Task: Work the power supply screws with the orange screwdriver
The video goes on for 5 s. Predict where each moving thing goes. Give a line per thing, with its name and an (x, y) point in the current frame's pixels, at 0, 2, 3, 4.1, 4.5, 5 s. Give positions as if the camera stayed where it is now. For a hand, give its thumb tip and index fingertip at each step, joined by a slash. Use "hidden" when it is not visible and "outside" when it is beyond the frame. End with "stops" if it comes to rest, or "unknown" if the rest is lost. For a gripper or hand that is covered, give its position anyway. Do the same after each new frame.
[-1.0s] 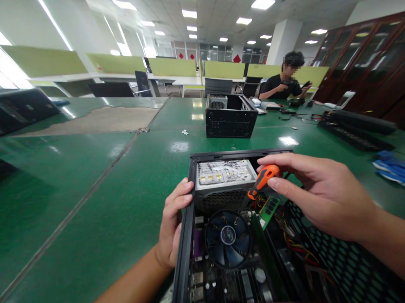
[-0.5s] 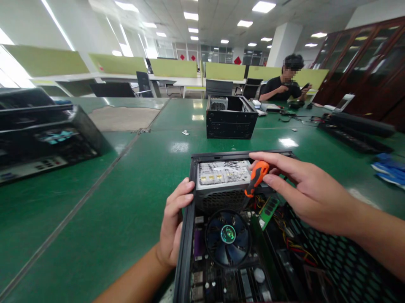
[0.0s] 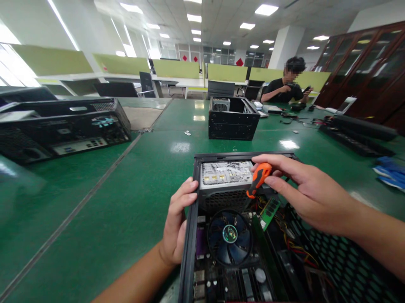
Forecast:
orange and black screwdriver: (257, 182) (218, 195) (216, 241) (218, 254) (257, 243) (257, 239)
right hand: (263, 177)/(248, 168) (219, 192)/(207, 185) (220, 229)/(195, 228) (225, 247)/(202, 248) (253, 241)/(238, 252) (256, 235)/(240, 250)

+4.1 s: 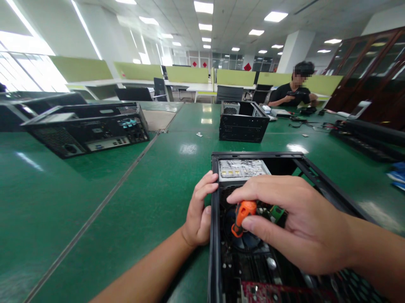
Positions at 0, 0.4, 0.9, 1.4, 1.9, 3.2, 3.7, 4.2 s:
orange and black screwdriver: (242, 220) (271, 218) (272, 214) (270, 213) (282, 215) (275, 207) (262, 175) (270, 169)
left hand: (209, 211)/(215, 187) (208, 210)/(216, 187) (208, 210)/(215, 186) (209, 210)/(215, 187) (208, 210)/(216, 186) (208, 209)/(216, 186) (211, 205)/(215, 185) (208, 201)/(208, 186)
right hand: (247, 216)/(229, 215) (268, 218)/(256, 224) (271, 212)/(258, 221) (266, 209)/(255, 214) (261, 215)/(269, 224) (283, 206)/(264, 210) (264, 173)/(250, 169) (268, 160)/(252, 160)

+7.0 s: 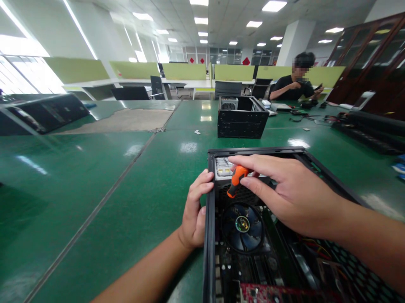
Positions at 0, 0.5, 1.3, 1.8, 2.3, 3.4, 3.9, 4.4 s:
orange and black screwdriver: (235, 183) (229, 184) (235, 214) (236, 220) (266, 208) (272, 206) (273, 205) (272, 208)
right hand: (245, 174)/(222, 165) (236, 176)/(214, 168) (241, 203)/(215, 205) (236, 219)/(229, 227) (265, 194)/(246, 201) (274, 197)/(257, 205) (277, 192)/(257, 203) (276, 200)/(256, 209)

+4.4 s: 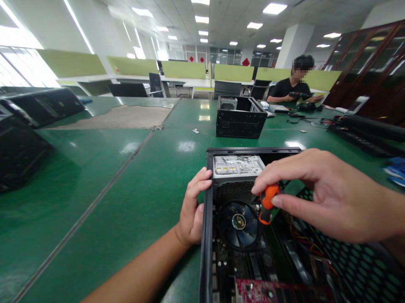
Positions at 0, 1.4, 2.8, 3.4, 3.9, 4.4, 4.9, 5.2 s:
orange and black screwdriver: (268, 205) (262, 170) (256, 174) (235, 180) (233, 181) (233, 182) (228, 185) (236, 216)
left hand: (208, 207)/(208, 185) (201, 201)/(202, 185) (204, 201)/(206, 184) (206, 204)/(206, 183) (206, 204)/(207, 184) (206, 204)/(207, 184) (207, 203)/(207, 184) (203, 206)/(207, 185)
right hand: (272, 197)/(253, 206) (263, 162)/(247, 160) (254, 167)/(237, 161) (242, 173)/(220, 165) (236, 174)/(215, 168) (230, 175)/(215, 171) (227, 181)/(213, 176) (234, 198)/(214, 204)

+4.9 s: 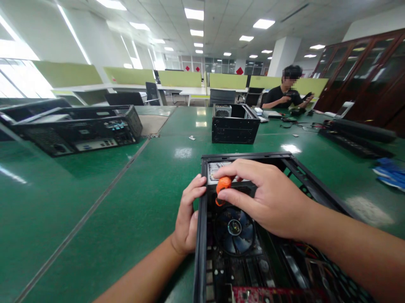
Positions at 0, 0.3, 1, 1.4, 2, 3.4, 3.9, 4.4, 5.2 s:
orange and black screwdriver: (222, 192) (228, 221) (227, 222) (245, 213) (255, 210) (257, 173) (254, 176) stops
right hand: (221, 187)/(207, 184) (225, 204)/(206, 211) (212, 225)/(217, 225) (250, 197)/(227, 203) (259, 204)/(242, 208) (256, 168)/(238, 164) (252, 171)/(236, 168) (244, 175)/(236, 174) (249, 168)/(236, 166)

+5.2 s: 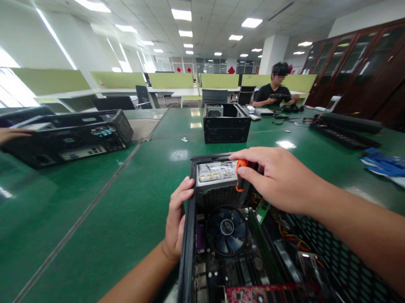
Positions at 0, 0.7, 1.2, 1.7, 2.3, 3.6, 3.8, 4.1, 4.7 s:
orange and black screwdriver: (241, 177) (218, 184) (216, 190) (214, 185) (214, 199) (212, 227) (210, 228) (209, 225) (243, 212)
left hand: (189, 211)/(190, 195) (192, 214)/(191, 194) (192, 214)/(190, 194) (192, 215)/(191, 194) (193, 214)/(190, 194) (188, 218)/(191, 196) (188, 219)/(190, 197) (192, 223)/(189, 197) (193, 214)/(192, 193)
right hand: (236, 168)/(224, 166) (223, 181)/(209, 175) (218, 182)/(199, 181) (219, 177)/(199, 168) (220, 188)/(196, 187) (187, 246)/(209, 232) (200, 230)/(199, 233) (205, 223)/(190, 226) (243, 213)/(234, 218)

